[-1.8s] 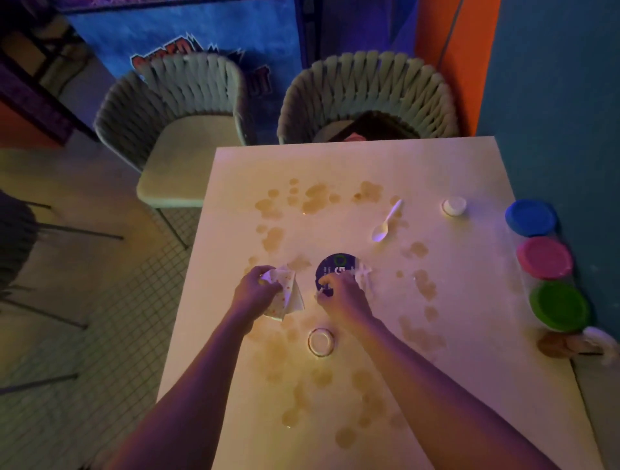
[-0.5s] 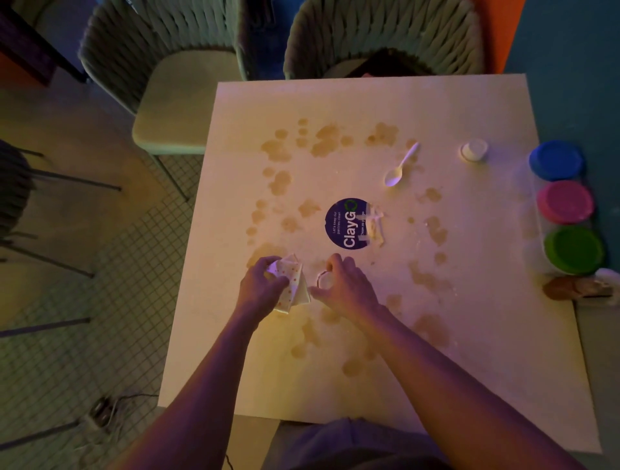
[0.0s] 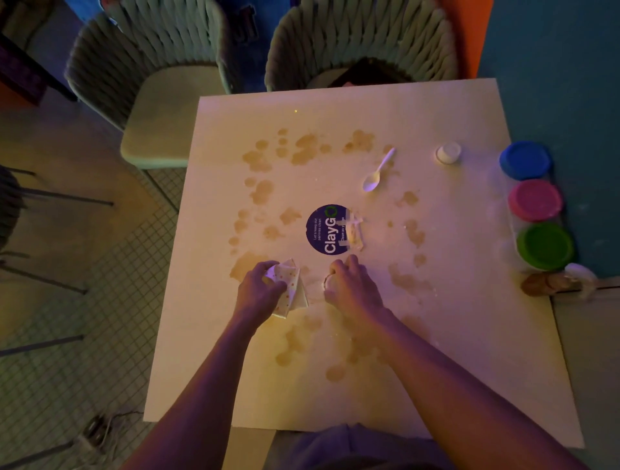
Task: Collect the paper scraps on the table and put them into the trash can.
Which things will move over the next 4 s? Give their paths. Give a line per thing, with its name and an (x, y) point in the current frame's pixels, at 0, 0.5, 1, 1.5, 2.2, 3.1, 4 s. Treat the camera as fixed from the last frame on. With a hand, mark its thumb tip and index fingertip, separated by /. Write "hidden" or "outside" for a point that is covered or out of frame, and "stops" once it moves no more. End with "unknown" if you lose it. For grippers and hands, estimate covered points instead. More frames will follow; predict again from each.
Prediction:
bunch of white paper scraps: (288, 288) (318, 267) (357, 226) (367, 206) (346, 202) (336, 214) (375, 198)
small white round cup: (329, 282) (396, 229) (423, 195) hidden hidden hidden hidden
small white round cup: (449, 152) (449, 152) (449, 152) (446, 139) (409, 163) (393, 186) (417, 178)
left hand: (284, 285)/(280, 264) (314, 262)/(310, 242) (356, 223)/(354, 205) (363, 202)/(363, 185) (340, 198)/(339, 181) (329, 211)/(328, 193) (384, 168)/(377, 162)
right hand: (328, 290)/(336, 270) (404, 223)/(388, 218) (437, 163)/(420, 178) (434, 140)/(448, 131) (402, 166)/(413, 156) (392, 187)/(391, 173) (412, 181)/(417, 170)

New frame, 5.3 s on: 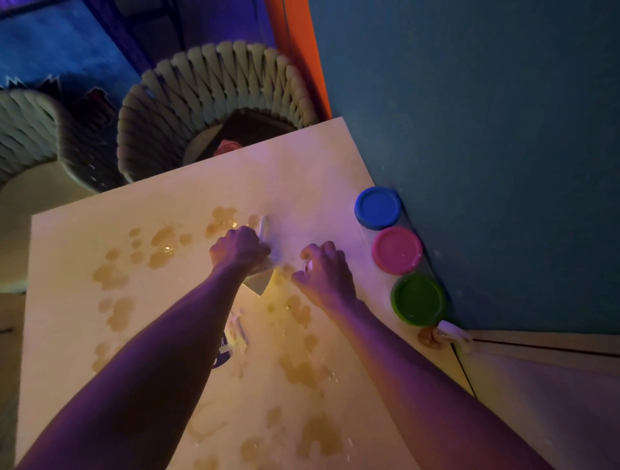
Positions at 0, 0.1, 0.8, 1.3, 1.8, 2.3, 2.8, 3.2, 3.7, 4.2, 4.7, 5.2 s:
bunch of white paper scraps: (259, 278) (260, 280) (270, 403) outside outside outside outside outside outside outside stops
small white round cup: (309, 265) (309, 268) (332, 376) outside outside outside outside outside hidden hidden hidden hidden
white plastic spoon: (263, 231) (263, 232) (273, 317) (361, 459) outside outside outside outside outside hidden hidden hidden
left hand: (266, 248)/(256, 251) (267, 249)/(256, 253) (271, 352)/(268, 348) outside outside outside outside outside outside outside outside outside
right hand: (301, 271)/(304, 255) (302, 274)/(306, 258) (313, 386)/(323, 361) outside outside outside outside outside outside outside outside outside

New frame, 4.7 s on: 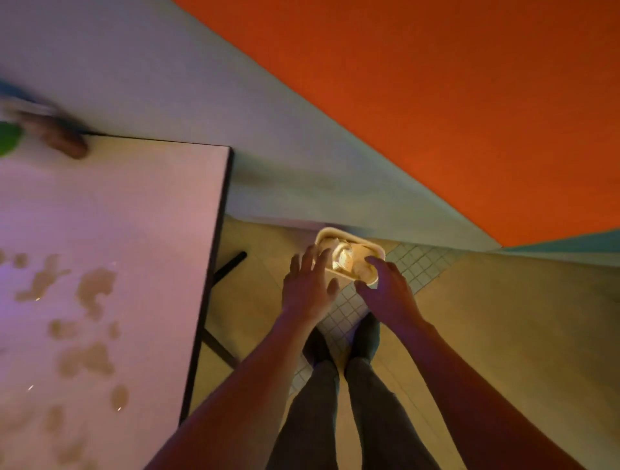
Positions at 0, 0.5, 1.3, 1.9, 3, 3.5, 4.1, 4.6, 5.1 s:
small brown spray bottle: (53, 132) (53, 132) (53, 132) (53, 132) (70, 131) (47, 149) outside outside outside
left hand: (335, 280)/(326, 247) (292, 311)/(270, 270) (114, 409)/(73, 380) outside outside outside outside outside outside
right hand: (356, 283)/(366, 257) (294, 293)/(301, 263) (156, 332)/(149, 299) (53, 265)/(60, 234) (66, 151)/(75, 131) (42, 170)/(53, 153) outside outside outside

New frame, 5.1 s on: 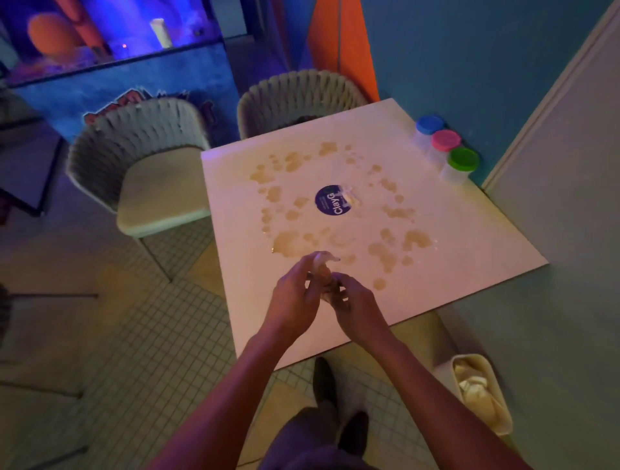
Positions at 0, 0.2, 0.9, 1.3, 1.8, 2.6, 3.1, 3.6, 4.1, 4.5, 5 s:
small brown spray bottle: (324, 270) (285, 282) (138, 266) (121, 240) (118, 178) (145, 147) (168, 151) stops
left hand: (321, 269)/(335, 259) (282, 284)/(295, 269) (131, 266)/(140, 252) (113, 235)/(121, 225) (112, 172)/(117, 165) (140, 141)/(147, 142) (163, 149)/(166, 149) (169, 148)/(170, 146) (158, 151)/(155, 143) (146, 144)/(150, 138) (170, 145)/(183, 136)
right hand: (331, 294)/(324, 280) (297, 304)/(289, 293) (160, 283)/(154, 274) (139, 254)/(135, 245) (132, 193)/(129, 188) (151, 159)/(152, 156) (172, 161)/(174, 157) (178, 164)/(182, 159) (177, 166)/(188, 162) (160, 153)/(175, 152) (179, 145)/(193, 146)

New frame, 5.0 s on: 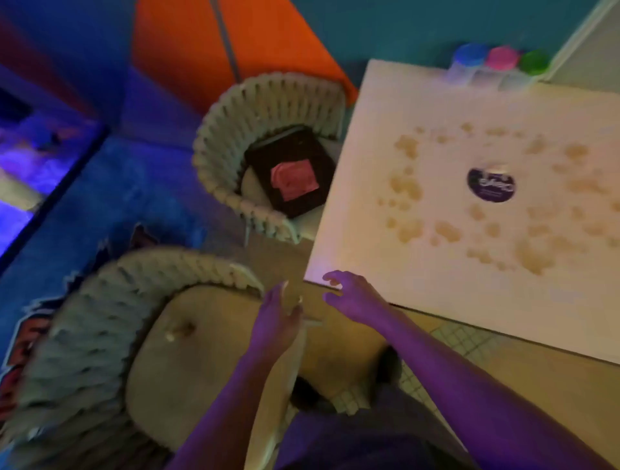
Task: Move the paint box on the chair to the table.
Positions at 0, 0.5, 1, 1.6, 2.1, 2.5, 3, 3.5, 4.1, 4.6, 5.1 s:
paint box with blue, pink and green lids: (500, 63) (500, 63) (500, 63) (500, 63) (504, 59) (502, 61) (528, 22) (549, 11) (505, 92) (332, 233) (210, 346)
left hand: (299, 310)/(284, 285) (435, 234)/(424, 208) (508, 124)/(505, 101) (515, 29)/(514, 7) (478, 50)/(465, 43) (470, 53)/(459, 45) (488, 19)/(473, 0) (494, 9)/outside (456, 106)/(416, 78) (312, 274)/(254, 258) (202, 388)/(151, 393)
right hand: (324, 297)/(325, 280) (476, 226)/(473, 218) (557, 132)/(555, 126) (573, 45)/(581, 37) (554, 56)/(557, 58) (550, 62)/(549, 63) (583, 20)/(593, 18) outside (584, 87)/(579, 76) (384, 204)/(374, 192) (254, 299)/(244, 287)

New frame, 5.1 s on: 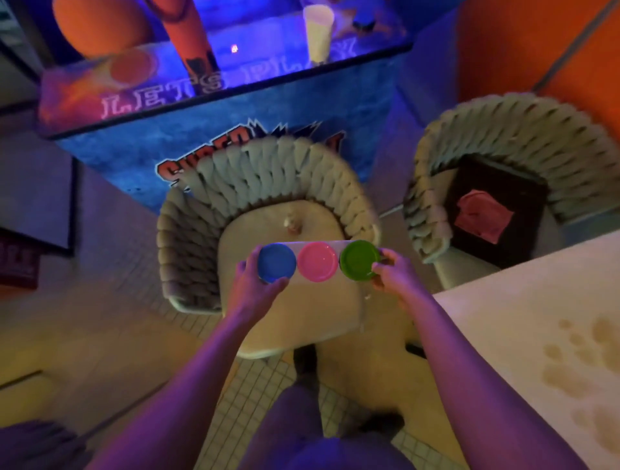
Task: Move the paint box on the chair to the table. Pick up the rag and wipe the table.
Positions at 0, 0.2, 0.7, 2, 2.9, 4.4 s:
paint box with blue, pink and green lids: (317, 262) (293, 253) (266, 248) (272, 251) (272, 251) hidden
left hand: (288, 280)/(262, 245) (264, 266)/(241, 242) (242, 261)/(227, 246) (348, 295)/(340, 270) (507, 233)/(511, 206) (483, 200)/(482, 190)
right hand: (372, 267)/(373, 251) (342, 262)/(344, 245) (304, 248)/(307, 242) (395, 288)/(389, 280) (559, 237)/(560, 230) (501, 213)/(506, 209)

